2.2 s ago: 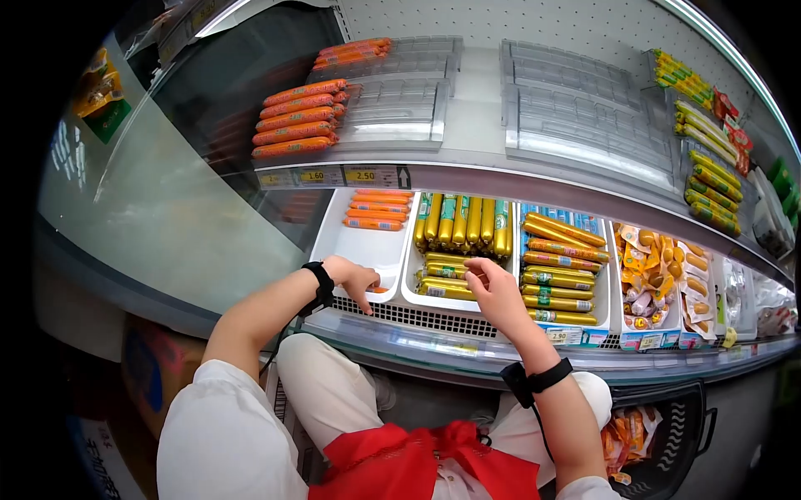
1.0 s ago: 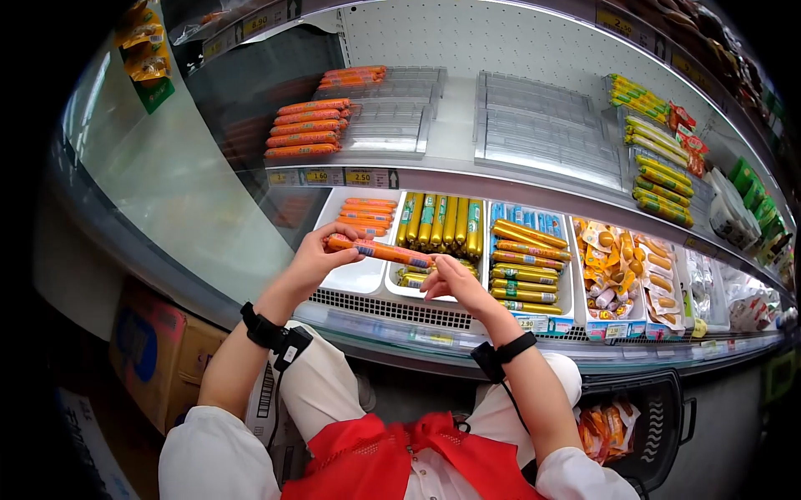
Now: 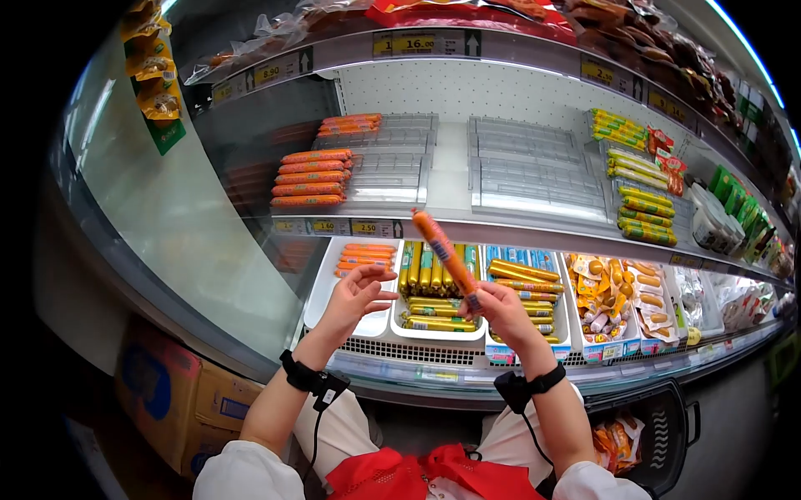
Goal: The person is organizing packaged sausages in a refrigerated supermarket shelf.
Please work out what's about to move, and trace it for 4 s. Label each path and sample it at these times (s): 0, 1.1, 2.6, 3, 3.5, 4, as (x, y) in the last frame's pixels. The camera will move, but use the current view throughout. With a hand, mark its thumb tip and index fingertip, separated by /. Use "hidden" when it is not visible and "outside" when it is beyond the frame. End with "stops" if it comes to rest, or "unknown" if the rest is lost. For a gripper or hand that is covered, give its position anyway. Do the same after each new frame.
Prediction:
orange sausage stick: (447, 259) (336, 151) stops
orange sausage stick: (357, 272) (357, 272) (367, 272) (383, 281) (400, 277) (397, 222)
left hand: (380, 278)/(384, 268) (415, 311)/(423, 307) (374, 274)/(380, 264) (355, 280)/(352, 272) (384, 290)/(391, 264) (402, 211)/(402, 212)
right hand: (472, 287)/(459, 288) (362, 147)/(368, 144) (483, 279)/(473, 279) (446, 290)/(440, 291) (442, 273)/(431, 269) (424, 240)/(431, 218)

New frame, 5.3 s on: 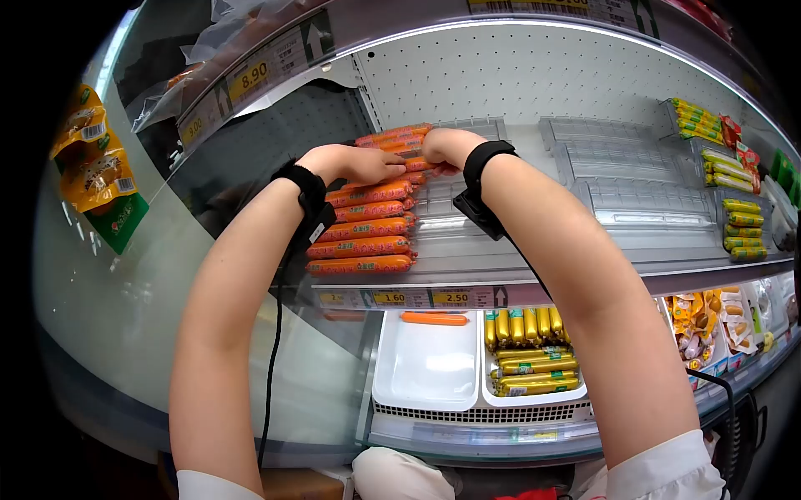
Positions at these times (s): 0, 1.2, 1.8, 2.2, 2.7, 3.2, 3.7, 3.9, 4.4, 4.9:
orange sausage stick: (403, 165) (394, 168) (384, 170) stops
orange sausage stick: (434, 320) (434, 320) (434, 320) (447, 318) (445, 327) (520, 400) (559, 384) (561, 410) (507, 406) (451, 153)
left hand: (403, 165)/(401, 159) (384, 169)/(381, 166) (494, 377)/(467, 378) (446, 318)/(447, 313) (452, 331)/(449, 324) (509, 416)/(506, 394) (528, 422)/(521, 397) (554, 435)/(549, 412) (534, 406)/(520, 392) (395, 142)/(386, 139)
right hand: (433, 154)/(431, 159) (415, 153)/(419, 155) (566, 341)/(549, 326) (605, 329)/(595, 323) (586, 343)/(575, 339) (567, 369)/(552, 379) (596, 357)/(584, 342) (581, 380)/(567, 365) (551, 409)/(547, 394) (494, 164)/(496, 151)

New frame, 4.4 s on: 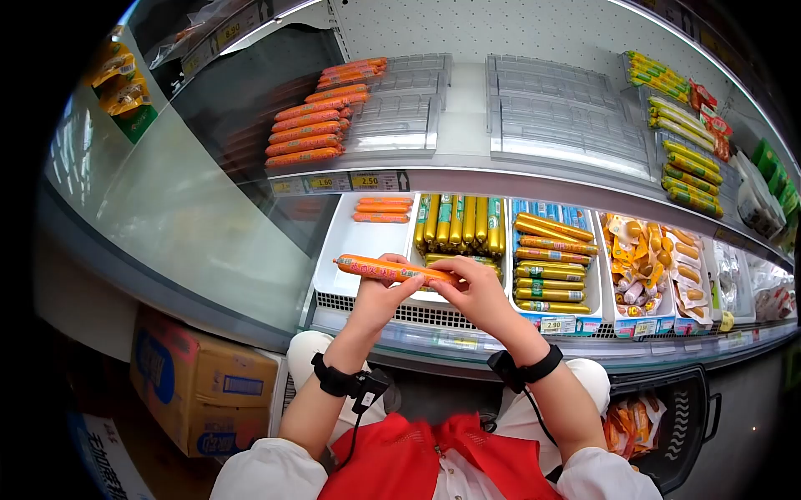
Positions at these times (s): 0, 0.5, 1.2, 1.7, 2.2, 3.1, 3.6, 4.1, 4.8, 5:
orange sausage stick: (396, 271) (369, 71) (347, 82) (341, 82) (335, 84) (335, 84) (335, 84) (335, 84) hidden hidden
orange sausage stick: (380, 217) (380, 217) hidden hidden hidden (381, 227) (399, 244) (435, 244) (353, 79) (344, 91)
left hand: (420, 275)/(411, 262) (331, 66)/(329, 65) (324, 95)/(336, 87) (313, 96)/(323, 85) (341, 199)/(351, 199) (383, 210)/(383, 203) (381, 251)/(381, 243) (382, 248)/(385, 222) (316, 85)/(318, 71) (321, 91)/(322, 90)
right hand: (434, 280)/(434, 268) (392, 74)/(398, 67) (369, 74)/(368, 73) (367, 80)/(372, 81) (378, 84)/(383, 82) (498, 234)/(489, 232) (446, 266)/(450, 240) (492, 262)/(484, 256) (375, 74)/(390, 72) (366, 94)/(371, 92)

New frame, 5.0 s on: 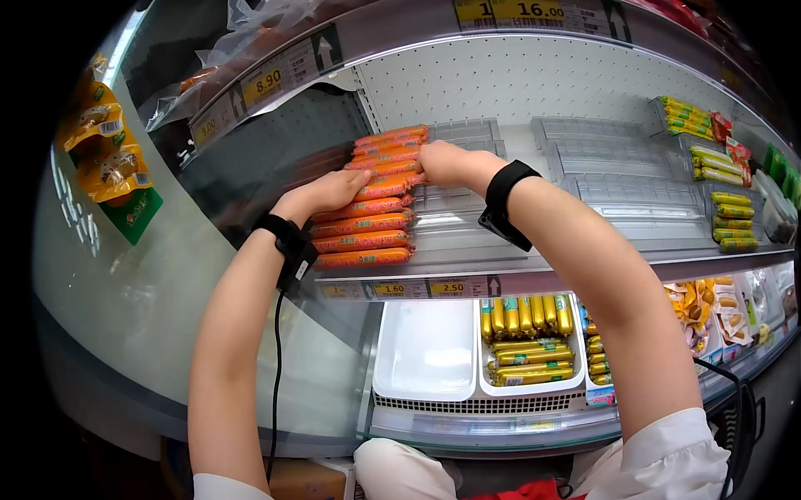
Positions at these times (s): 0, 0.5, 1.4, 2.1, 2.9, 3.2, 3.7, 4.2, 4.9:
orange sausage stick: (437, 298) (437, 298) (437, 298) (448, 306) (605, 341) (588, 336) (567, 339) (430, 152) (362, 161)
orange sausage stick: hidden hidden hidden (435, 308) (541, 373) (501, 358) (488, 349) (495, 346) (460, 328)
left hand: (369, 171)/(366, 167) (384, 167)/(373, 173) (434, 301)/(432, 297) (441, 317)/(439, 307) (557, 360)/(557, 356) (532, 352)/(524, 335) (520, 338)/(513, 318) (496, 359)/(493, 336) (465, 335)/(461, 314)
right hand: (422, 173)/(426, 170) (419, 177)/(417, 169) (555, 367)/(544, 366) (561, 365)/(554, 358) (612, 320)/(607, 310) (610, 323)/(604, 313) (596, 351)/(588, 345) (441, 146)/(437, 149) (407, 168)/(407, 162)

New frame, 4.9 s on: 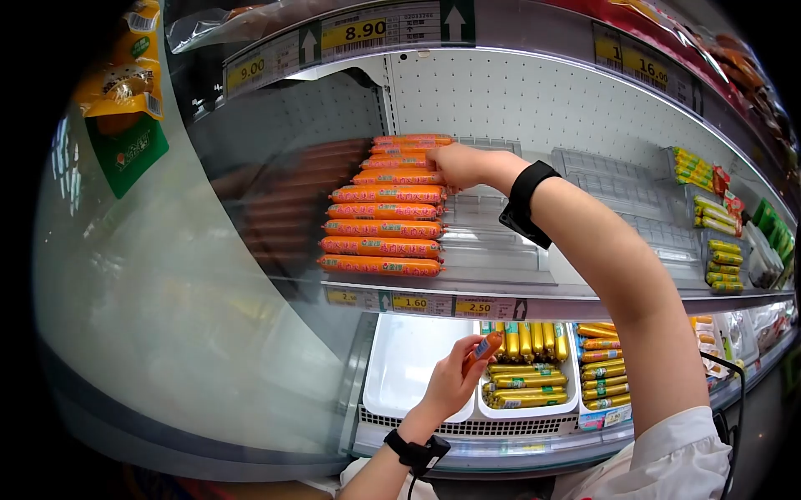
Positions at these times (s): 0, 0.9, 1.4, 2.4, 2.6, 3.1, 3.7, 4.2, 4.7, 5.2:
orange sausage stick: (400, 160) (455, 183) hidden hidden hidden hidden hidden hidden hidden hidden
orange sausage stick: (482, 350) (593, 426) (688, 434) (653, 343) (579, 204) (416, 165) (416, 166) (449, 202) hidden hidden
left hand: (486, 357)/(481, 335) (538, 409)/(520, 361) (598, 413)/(595, 378) (564, 293)/(545, 267) (463, 163)/(451, 156) (393, 175)/(387, 164) (396, 166)/(379, 167) (569, 342)/(541, 295) (575, 486)/(570, 459) (551, 429)/(547, 409)
right hand: (438, 177)/(436, 172) (611, 380)/(598, 407) (679, 403)/(677, 376) (662, 321)/(639, 316) (621, 206)/(599, 203) (438, 164)/(443, 168) (437, 163)/(446, 159) (675, 266)/(657, 258) (675, 407)/(654, 404) (652, 363)/(639, 360)

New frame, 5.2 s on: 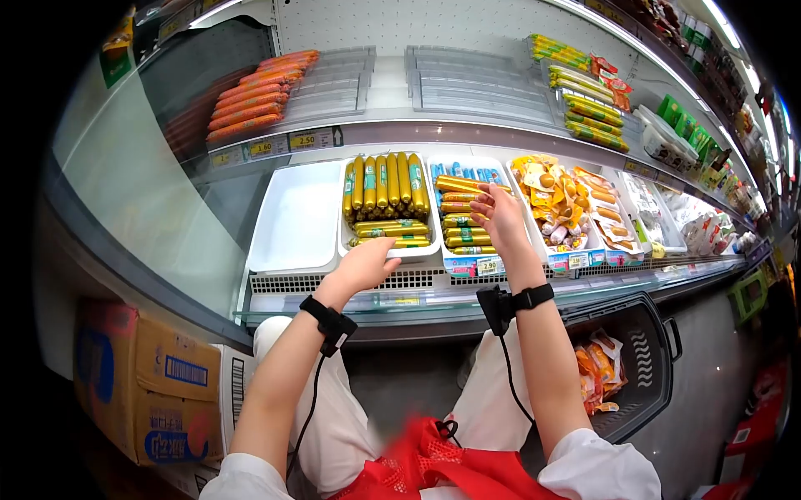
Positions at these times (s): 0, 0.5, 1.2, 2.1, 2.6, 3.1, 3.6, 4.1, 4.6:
gold sausage stick with green label: (398, 241) (398, 241) (397, 239) (392, 224) (390, 222) (388, 228) stops
bunch of gold and orange sausages: (468, 194) (468, 194) (468, 194) (468, 194) (471, 191) (464, 191) (397, 185) (357, 215) (292, 216)
left hand: (398, 257)/(394, 241) (383, 243)/(379, 235) (389, 243)/(372, 236) (375, 228)/(375, 219) (362, 230)/(360, 222) (355, 217)/(358, 207) (387, 231)/(384, 202) (361, 205)/(368, 212) (308, 207)/(301, 207)
right hand: (492, 183)/(480, 184) (457, 180)/(451, 186) (438, 198)/(429, 202) (456, 193)/(450, 192) (482, 206)/(471, 169) (465, 193)/(457, 179) (392, 198)/(394, 178) (378, 187)/(376, 195) (506, 166)/(499, 163)

